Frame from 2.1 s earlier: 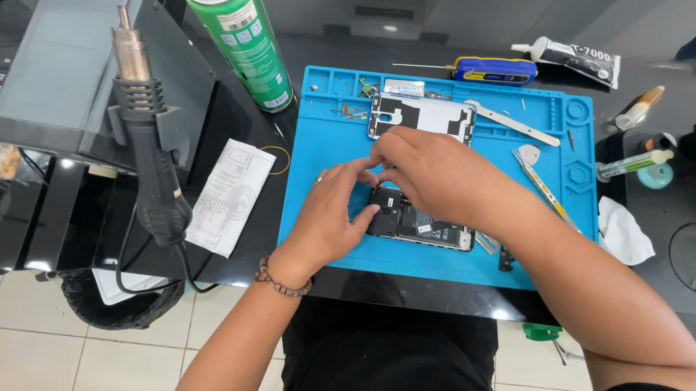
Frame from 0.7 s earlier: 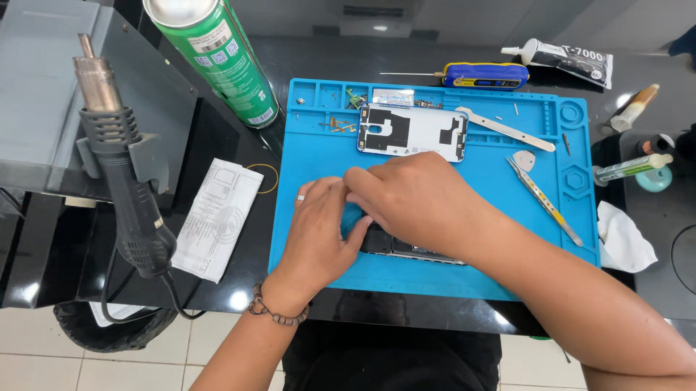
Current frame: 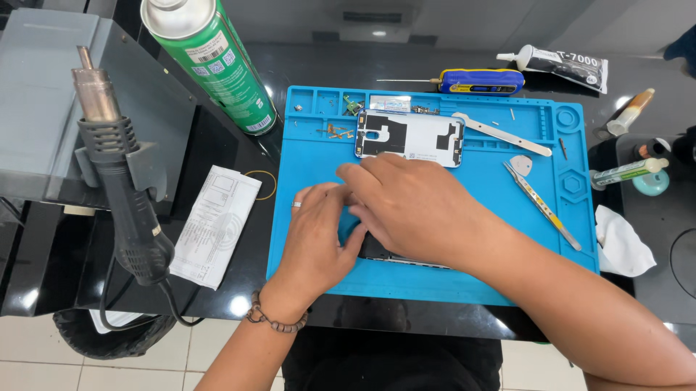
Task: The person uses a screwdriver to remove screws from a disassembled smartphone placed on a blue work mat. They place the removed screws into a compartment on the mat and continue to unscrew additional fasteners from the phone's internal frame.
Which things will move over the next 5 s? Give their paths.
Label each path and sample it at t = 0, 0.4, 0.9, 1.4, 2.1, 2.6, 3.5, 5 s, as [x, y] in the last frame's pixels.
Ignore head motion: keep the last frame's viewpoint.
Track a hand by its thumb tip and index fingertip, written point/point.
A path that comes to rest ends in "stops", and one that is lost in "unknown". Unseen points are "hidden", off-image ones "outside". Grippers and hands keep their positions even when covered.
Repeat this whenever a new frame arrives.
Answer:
green precision screwdriver: hidden hidden [542, 141] [548, 159] [489, 184] [492, 179] [486, 180] hidden
left hand: [360, 222]/[357, 194] [361, 219]/[356, 191] [408, 216]/[409, 204] [439, 178]/[436, 178] [418, 185]/[404, 164] [423, 185]/[408, 167] [421, 183]/[404, 166] [388, 272]/[388, 252]
right hand: [351, 200]/[354, 191] [360, 199]/[352, 191] [543, 129]/[548, 114] [531, 144]/[536, 129] [485, 182]/[493, 159] [489, 178]/[499, 158] [483, 183]/[490, 164] [393, 268]/[398, 263]

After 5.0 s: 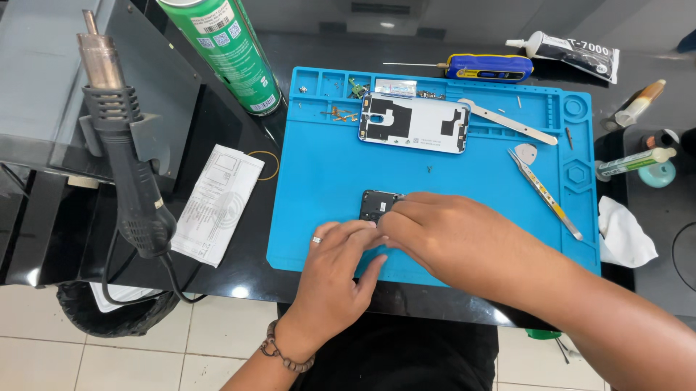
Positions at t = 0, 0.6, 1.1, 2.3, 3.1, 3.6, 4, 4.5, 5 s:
green precision screwdriver: hidden hidden hidden [532, 139] [516, 153] [490, 161] [494, 153] [501, 155] [499, 161]
left hand: [384, 253]/[384, 233] [375, 247]/[379, 230] [372, 249]/[373, 238] [375, 222]/[377, 199] [423, 164]/[428, 165] [423, 150]/[415, 156] [434, 145]/[430, 122] [435, 147]/[433, 129] [440, 150]/[435, 135]
right hand: [389, 248]/[394, 243] [389, 249]/[376, 223] [383, 242]/[377, 238] [531, 121]/[541, 115] [504, 138]/[503, 129] [490, 155]/[496, 142] [490, 152]/[499, 142] [498, 155]/[512, 145] [487, 163]/[504, 161]

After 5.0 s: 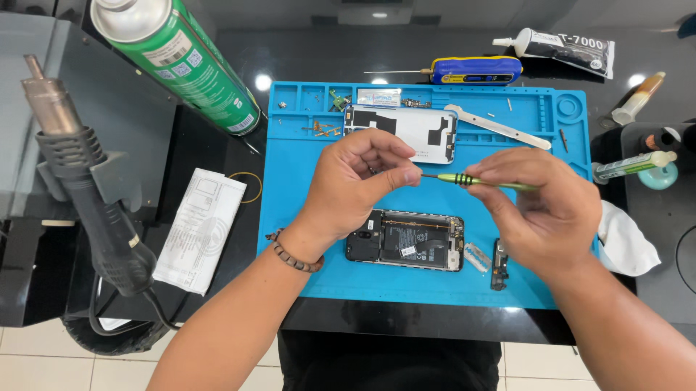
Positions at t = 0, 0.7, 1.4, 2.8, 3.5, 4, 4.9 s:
green precision screwdriver: [481, 181] hidden hidden hidden [384, 217] [389, 206] [350, 259]
left hand: [418, 172]/[412, 156] [367, 276]/[361, 233] [365, 273]/[356, 233] [385, 147]/[386, 156] [356, 149]/[350, 151] [317, 229]/[301, 209] [333, 271]/[332, 257]
right hand: [469, 183]/[486, 181] [373, 253]/[356, 240] [357, 254]/[360, 248] [364, 246]/[345, 235] [382, 219]/[369, 206] [382, 214]/[384, 198] [348, 271]/[337, 256]

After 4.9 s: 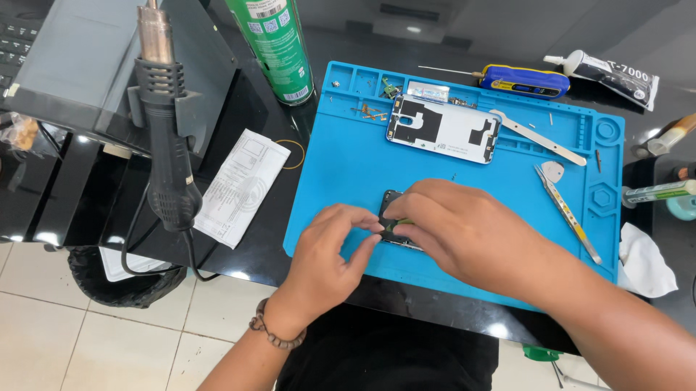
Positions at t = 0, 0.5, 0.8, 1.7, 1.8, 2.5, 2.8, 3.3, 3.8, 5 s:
green precision screwdriver: [402, 223] hidden hidden hidden hidden hidden hidden [415, 196] [410, 202] hidden
left hand: [377, 236]/[378, 224] [374, 248]/[378, 226] [372, 247]/[377, 228] [438, 139]/[433, 146] [439, 139]/[433, 146] [406, 118]/[400, 127] [347, 185]/[346, 181] [356, 219]/[342, 198] [358, 217]/[345, 196] [373, 231]/[378, 216]
right hand: [398, 234]/[390, 218] [386, 238]/[378, 230] [391, 240]/[381, 235] [385, 233]/[387, 237] [383, 227]/[395, 248] [388, 233]/[389, 239] [385, 233]/[375, 236] [404, 198]/[407, 184] [400, 209]/[401, 195] [394, 222]/[374, 221]

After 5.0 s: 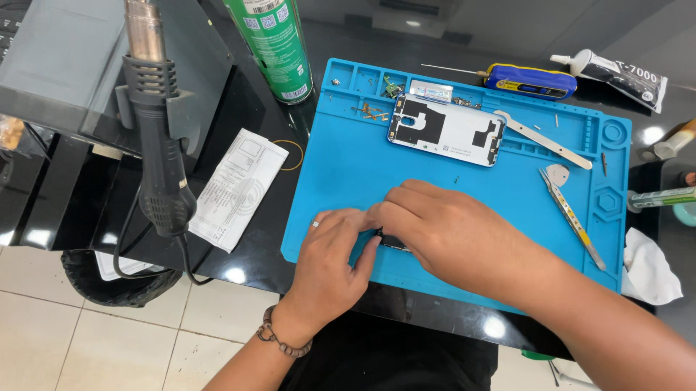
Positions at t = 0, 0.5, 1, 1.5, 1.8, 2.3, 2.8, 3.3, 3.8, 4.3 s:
green precision screwdriver: hidden hidden hidden hidden hidden [437, 168] [432, 174] [420, 189] hidden hidden
left hand: [375, 237]/[380, 222] [414, 145]/[414, 148] [433, 140]/[431, 151] [439, 126]/[424, 138] [351, 169]/[350, 167] [371, 199]/[359, 176] [372, 199]/[360, 177] [384, 201]/[374, 183] [381, 208]/[390, 189] [381, 208]/[388, 193]
right hand: [397, 229]/[377, 228] [389, 226]/[381, 227] [386, 227]/[393, 246] [376, 238]/[381, 216] [370, 238]/[371, 217] [420, 166]/[426, 144] [413, 176]/[415, 153] [406, 197]/[403, 181] [402, 193]/[395, 187] [381, 203]/[397, 193]

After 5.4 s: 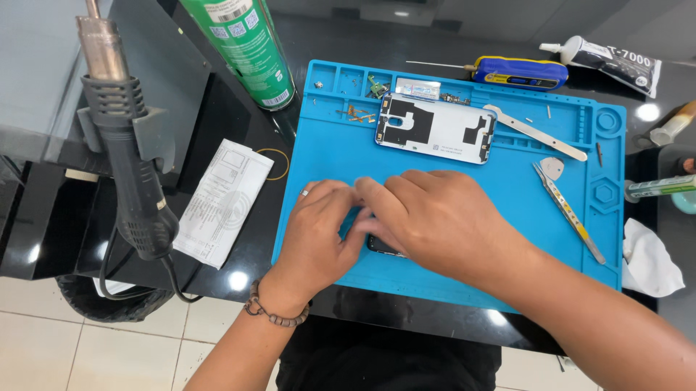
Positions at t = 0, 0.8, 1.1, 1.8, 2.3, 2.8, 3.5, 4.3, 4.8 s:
green precision screwdriver: hidden hidden hidden [570, 155] [561, 161] [502, 177] [493, 181] [450, 205] hidden
left hand: [368, 213]/[363, 208] [363, 204]/[363, 208] [365, 202]/[364, 204] [447, 184]/[449, 175] [448, 178]/[442, 178] [416, 180]/[408, 147] [426, 187]/[417, 155] [399, 222]/[415, 190] [387, 247]/[392, 199]
right hand: [358, 220]/[366, 191] [388, 207]/[378, 208] [381, 206]/[369, 194] [552, 135]/[559, 125] [547, 142]/[551, 132] [501, 176]/[511, 154] [488, 185]/[499, 164] [437, 210]/[432, 196] [400, 215]/[397, 209]

